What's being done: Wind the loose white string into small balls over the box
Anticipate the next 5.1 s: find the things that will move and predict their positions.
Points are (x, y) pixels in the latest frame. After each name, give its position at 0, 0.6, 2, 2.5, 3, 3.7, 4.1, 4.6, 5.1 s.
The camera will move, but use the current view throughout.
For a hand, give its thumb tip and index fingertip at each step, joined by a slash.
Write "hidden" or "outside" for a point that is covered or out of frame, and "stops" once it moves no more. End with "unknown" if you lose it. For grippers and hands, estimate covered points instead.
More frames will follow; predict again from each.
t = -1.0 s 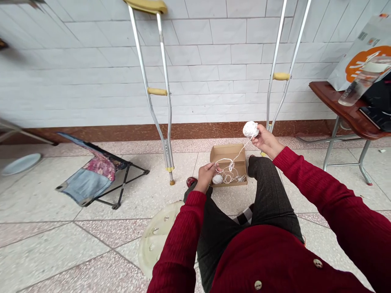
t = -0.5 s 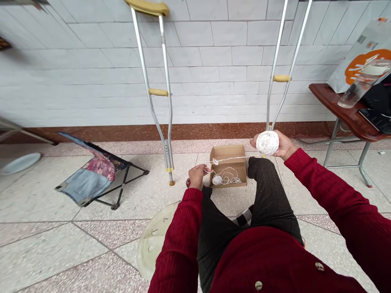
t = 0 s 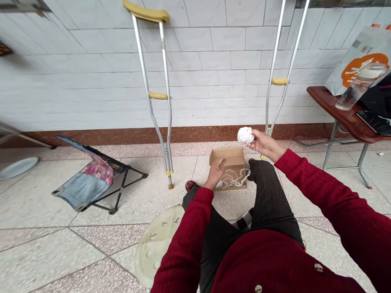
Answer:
ball of white string: (245, 135) (248, 148) (241, 161) (244, 151) (246, 145) (246, 149) (243, 146) stops
left hand: (226, 167)/(227, 160) (239, 167)/(243, 174) (240, 166)/(238, 173) (231, 164)/(233, 170) (232, 181)/(235, 188) (243, 184)/(245, 190) (240, 182)/(240, 174) (239, 162)/(244, 168) (237, 182)/(237, 186)
right hand: (248, 132)/(247, 131) (249, 148)/(251, 144) (240, 165)/(241, 156) (244, 151)/(243, 147) (246, 143)/(246, 138) (248, 146)/(248, 147) (244, 145)/(243, 141) (242, 145)/(242, 136) unknown

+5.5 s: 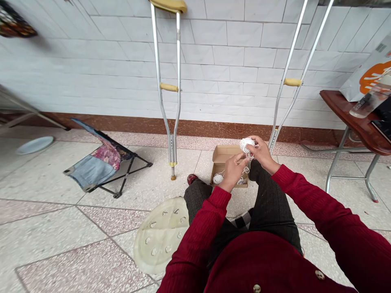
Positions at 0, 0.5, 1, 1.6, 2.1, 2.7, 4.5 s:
ball of white string: (247, 145) (250, 144) (248, 146) (247, 176) (246, 153) (247, 152) (242, 170)
left hand: (248, 158)/(248, 157) (246, 163)/(251, 169) (247, 181)/(251, 185) (240, 164)/(236, 170) (240, 169)/(239, 177) (245, 165)/(243, 174) unknown
right hand: (247, 146)/(247, 139) (249, 146)/(250, 140) (248, 145)/(249, 143) (246, 176)/(247, 169) (249, 151)/(246, 151) (248, 150)/(248, 149) (244, 174)/(240, 163)

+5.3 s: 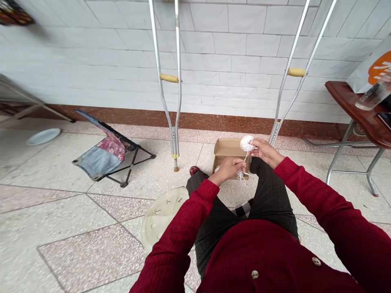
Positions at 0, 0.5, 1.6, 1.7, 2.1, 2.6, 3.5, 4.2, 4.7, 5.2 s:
ball of white string: (247, 143) (259, 127) (255, 124) (257, 125) (248, 166) (251, 136) (251, 130) (246, 135) (245, 170) (246, 141)
left hand: (247, 163)/(246, 171) (237, 165)/(241, 170) (259, 147)/(261, 154) (257, 153)/(259, 162) (245, 153)/(243, 160) (250, 154)/(250, 162) (244, 157)/(242, 165) (243, 154)/(243, 163) (240, 157)/(237, 163) (247, 166)/(248, 171)
right hand: (249, 143)/(249, 142) (263, 125)/(260, 124) (257, 124)/(261, 123) (258, 125)/(262, 125) (250, 164)/(248, 160) (252, 135)/(252, 135) (253, 129)/(250, 129) (248, 133)/(247, 135) (245, 167)/(247, 165) (248, 139)/(247, 137)

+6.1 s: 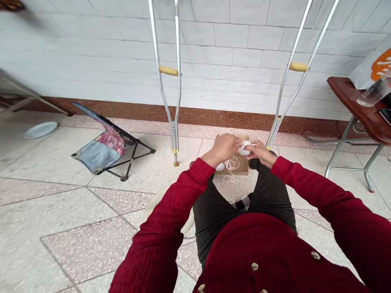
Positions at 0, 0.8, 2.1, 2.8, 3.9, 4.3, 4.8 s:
ball of white string: (245, 148) (245, 159) (248, 143) (242, 162) (253, 123) (263, 103) (244, 125)
left hand: (242, 145)/(238, 152) (240, 151)/(236, 155) (244, 152)/(241, 160) (237, 146)/(235, 153) (230, 162)/(232, 159) (222, 166)/(223, 162) (241, 146)/(245, 145)
right hand: (243, 148)/(248, 144) (243, 160)/(246, 156) (248, 141)/(250, 142) (243, 161)/(240, 153) (257, 121)/(254, 120) (263, 101)/(261, 101) (245, 124)/(248, 122)

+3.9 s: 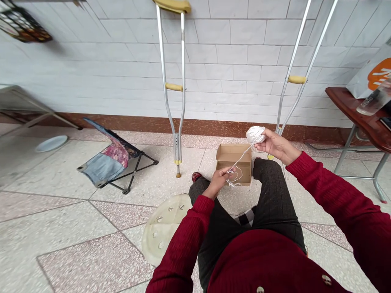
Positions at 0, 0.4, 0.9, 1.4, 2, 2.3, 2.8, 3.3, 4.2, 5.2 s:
ball of white string: (255, 135) (265, 115) (246, 137) (245, 160) (247, 157) (243, 148) (245, 177) (247, 150) (248, 139) (248, 142)
left hand: (234, 174)/(236, 170) (226, 178)/(227, 173) (244, 158)/(248, 156) (245, 177)/(246, 184) (243, 160)/(241, 168) (244, 166)/(243, 175) (238, 158)/(241, 160) (247, 166)/(251, 169) (247, 150)/(249, 151) (235, 145)/(238, 149)
right hand: (260, 133)/(256, 131) (264, 114)/(262, 113) (248, 136)/(250, 134) (246, 160)/(246, 157) (245, 158)/(250, 152) (245, 147)/(247, 147) (246, 176)/(248, 173) (246, 150)/(251, 149) (248, 143)/(253, 136) (247, 147)/(253, 137)

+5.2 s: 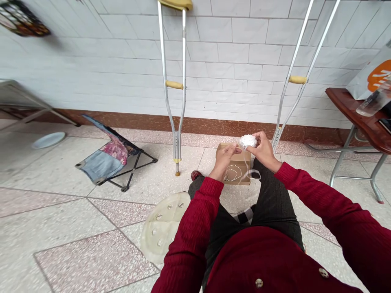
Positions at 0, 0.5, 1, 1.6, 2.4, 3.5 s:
ball of white string: (248, 141) (252, 143) (246, 163) (249, 147) (251, 151) (247, 147)
left hand: (235, 144)/(238, 147) (244, 162)/(247, 171) (243, 174)/(243, 181) (248, 164)/(247, 172) (249, 161)/(247, 168) (243, 172)/(243, 179)
right hand: (247, 146)/(253, 137) (250, 148)/(255, 140) (248, 164)/(249, 160) (250, 148)/(254, 146) (250, 151)/(254, 149) (251, 146)/(250, 148)

